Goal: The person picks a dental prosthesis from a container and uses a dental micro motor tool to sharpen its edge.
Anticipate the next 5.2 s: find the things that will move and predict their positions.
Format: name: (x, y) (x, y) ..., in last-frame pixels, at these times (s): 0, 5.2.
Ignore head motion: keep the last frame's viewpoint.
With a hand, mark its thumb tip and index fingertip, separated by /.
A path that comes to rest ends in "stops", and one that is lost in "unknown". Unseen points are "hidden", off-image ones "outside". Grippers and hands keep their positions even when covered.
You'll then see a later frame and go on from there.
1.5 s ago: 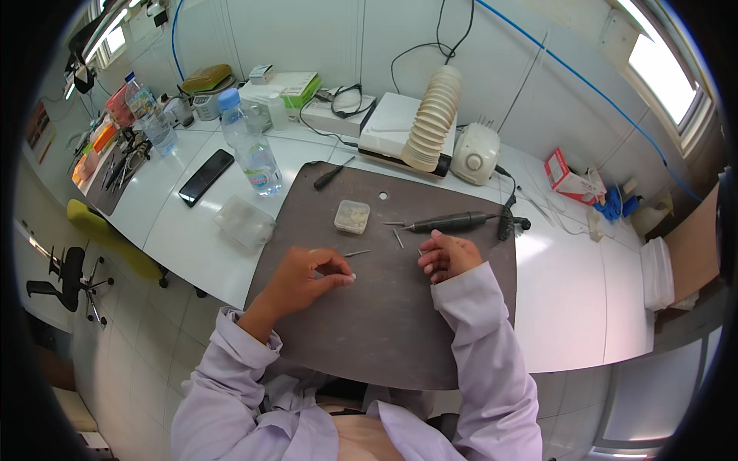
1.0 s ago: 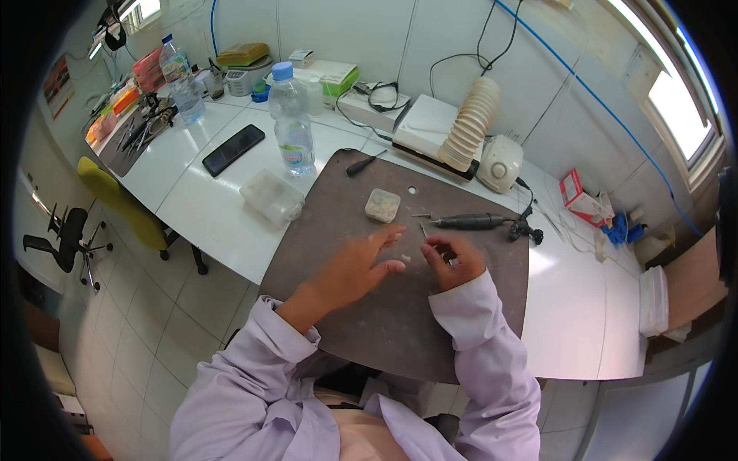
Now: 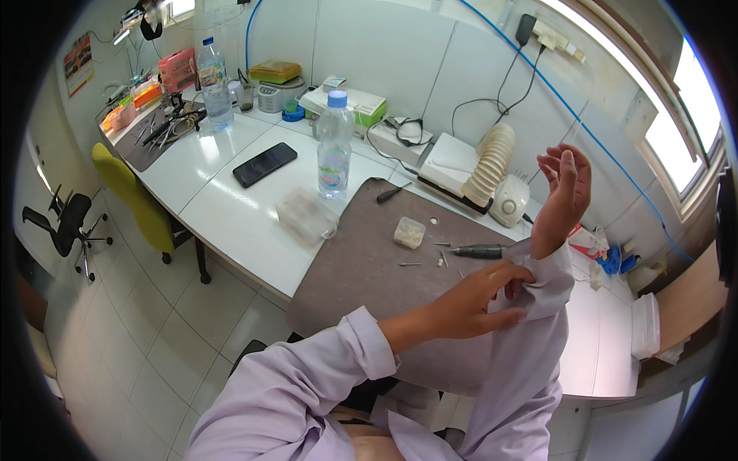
right hand: (565, 156)/(559, 148) (623, 207)/(614, 205)

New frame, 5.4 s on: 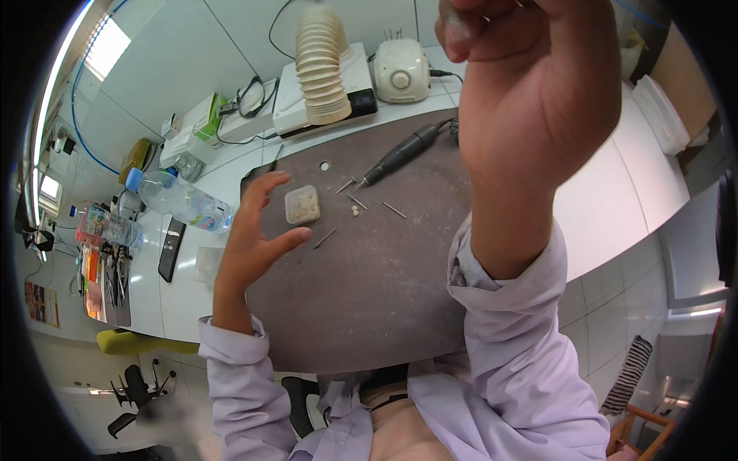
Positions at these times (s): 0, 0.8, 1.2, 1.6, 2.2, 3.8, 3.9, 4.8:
small clear plastic box of dental prostheses: (302, 205) (340, 226) (356, 263) (347, 244) (352, 253) (350, 250) (349, 251) (337, 252)
left hand: (304, 241)/(285, 188) (346, 256)/(325, 190) (355, 289)/(360, 229) (353, 271)/(343, 227) (360, 275)/(355, 224) (359, 277)/(356, 204) (359, 277)/(355, 204) (350, 255)/(342, 240)
right hand: outside (363, 247)/(340, 216) (379, 232)/(370, 210) (375, 250)/(358, 232) (367, 248)/(358, 234) (380, 240)/(358, 231) (380, 240)/(357, 231) (365, 250)/(344, 237)

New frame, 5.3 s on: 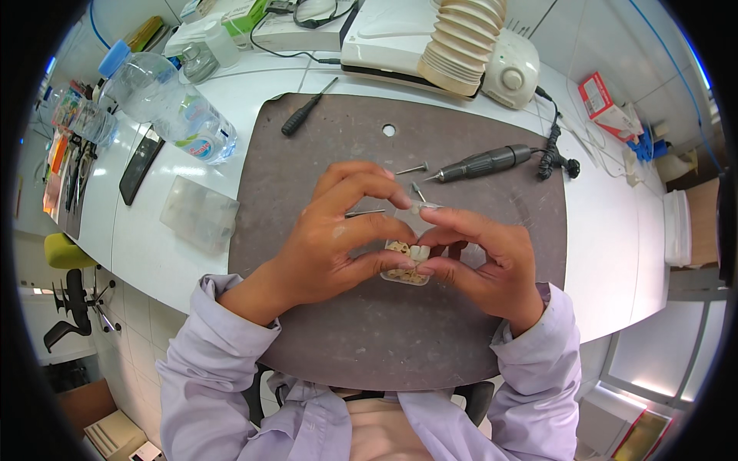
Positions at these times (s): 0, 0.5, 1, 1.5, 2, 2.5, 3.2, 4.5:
ivory multi-tooth dental bridge: (398, 247) (398, 249) (403, 244) (406, 246) (409, 247) (412, 248) (412, 256) (405, 264)
short ivory dental prosthesis: (419, 252) (420, 254) (427, 245) (436, 260) (444, 274) (451, 287) stops
left hand: (406, 270)/(402, 241) (403, 265)/(403, 244) (401, 260)/(402, 234) (393, 239)/(403, 213) (403, 234)/(403, 215) (402, 258)/(410, 233) (404, 271)/(419, 241) (408, 281)/(403, 251)
right hand: (423, 267)/(419, 211) (425, 268)/(419, 215) (441, 267)/(433, 250) (433, 271)/(427, 254) (419, 260)/(413, 255) (428, 252)/(429, 243) (424, 271)/(421, 258) (424, 268)/(420, 253)

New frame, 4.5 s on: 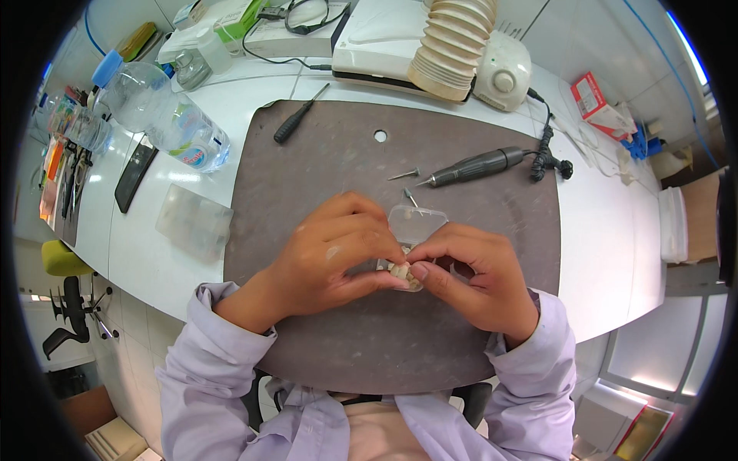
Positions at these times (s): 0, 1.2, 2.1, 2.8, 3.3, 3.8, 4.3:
ivory multi-tooth dental bridge: (398, 270) (394, 241) (398, 242) (392, 237) (398, 258) (397, 255) (405, 262)
left hand: (402, 287)/(396, 257) (395, 259)/(398, 234) (396, 260)/(401, 236) (393, 255)/(398, 231) (388, 275)/(397, 253) (393, 275)/(398, 248) (396, 273)/(405, 249)
right hand: (417, 273)/(413, 259) (424, 276)/(418, 259) (412, 284)/(406, 270) (417, 270)/(415, 256) (440, 250)/(435, 249) (434, 250)/(431, 246) (427, 260)/(420, 263)

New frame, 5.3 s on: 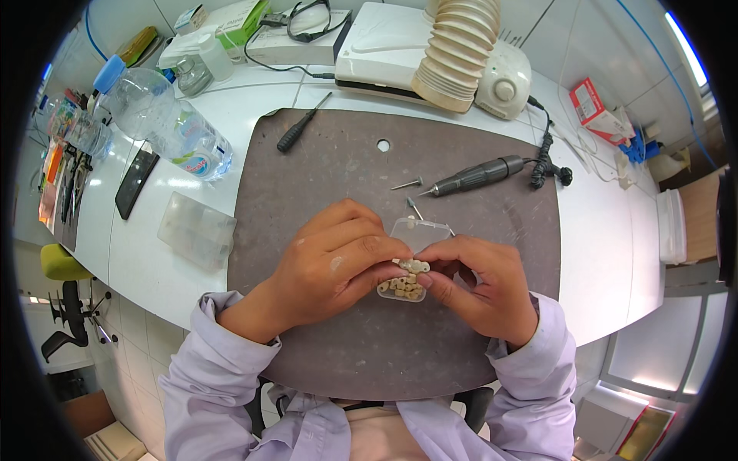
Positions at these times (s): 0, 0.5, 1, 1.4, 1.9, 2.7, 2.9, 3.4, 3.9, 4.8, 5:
ivory multi-tooth dental bridge: (406, 264) (406, 265) (401, 240) (399, 234) (398, 235) (405, 246) (403, 251) (403, 252) stops
small beige dental prosthesis: hidden hidden hidden hidden hidden (436, 250) (432, 256) (425, 260) (417, 264) stops
left hand: (399, 276)/(401, 252) (401, 282)/(400, 253) (396, 257)/(386, 233) (391, 249)/(384, 228) (389, 246)/(385, 229) (387, 262)/(388, 248) (390, 269)/(382, 255) (392, 273)/(380, 257) (394, 271)/(390, 251) (389, 269)/(408, 243) (388, 268)/(409, 242)
right hand: (423, 283)/(420, 259) (423, 283)/(421, 258) (426, 280)/(420, 254) (413, 291)/(395, 262) (416, 291)/(400, 271) (436, 259)/(434, 238) (436, 263)/(433, 247) (430, 267)/(425, 242) (423, 276)/(421, 240) (425, 275)/(420, 256) (423, 275)/(418, 251)

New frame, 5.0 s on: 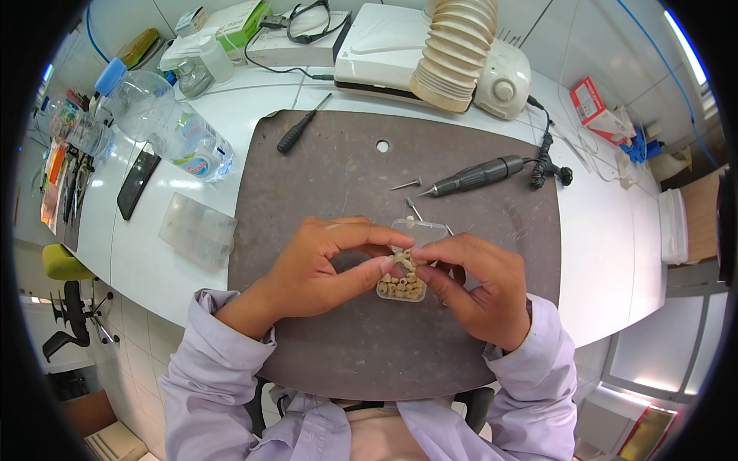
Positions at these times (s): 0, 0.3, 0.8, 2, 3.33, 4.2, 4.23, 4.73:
ivory multi-tooth dental bridge: (401, 257) (403, 263) (403, 268) (406, 273) (401, 265) stops
small beige dental prosthesis: (411, 265) (415, 265) (415, 268) (424, 270) (430, 259) (418, 263) stops
left hand: (387, 268)/(407, 242) (390, 273)/(404, 249) (389, 284)/(393, 251) (392, 286)/(403, 246) (387, 278)/(393, 251) (395, 290)/(396, 255) (395, 291)/(397, 254) (397, 290)/(406, 248)

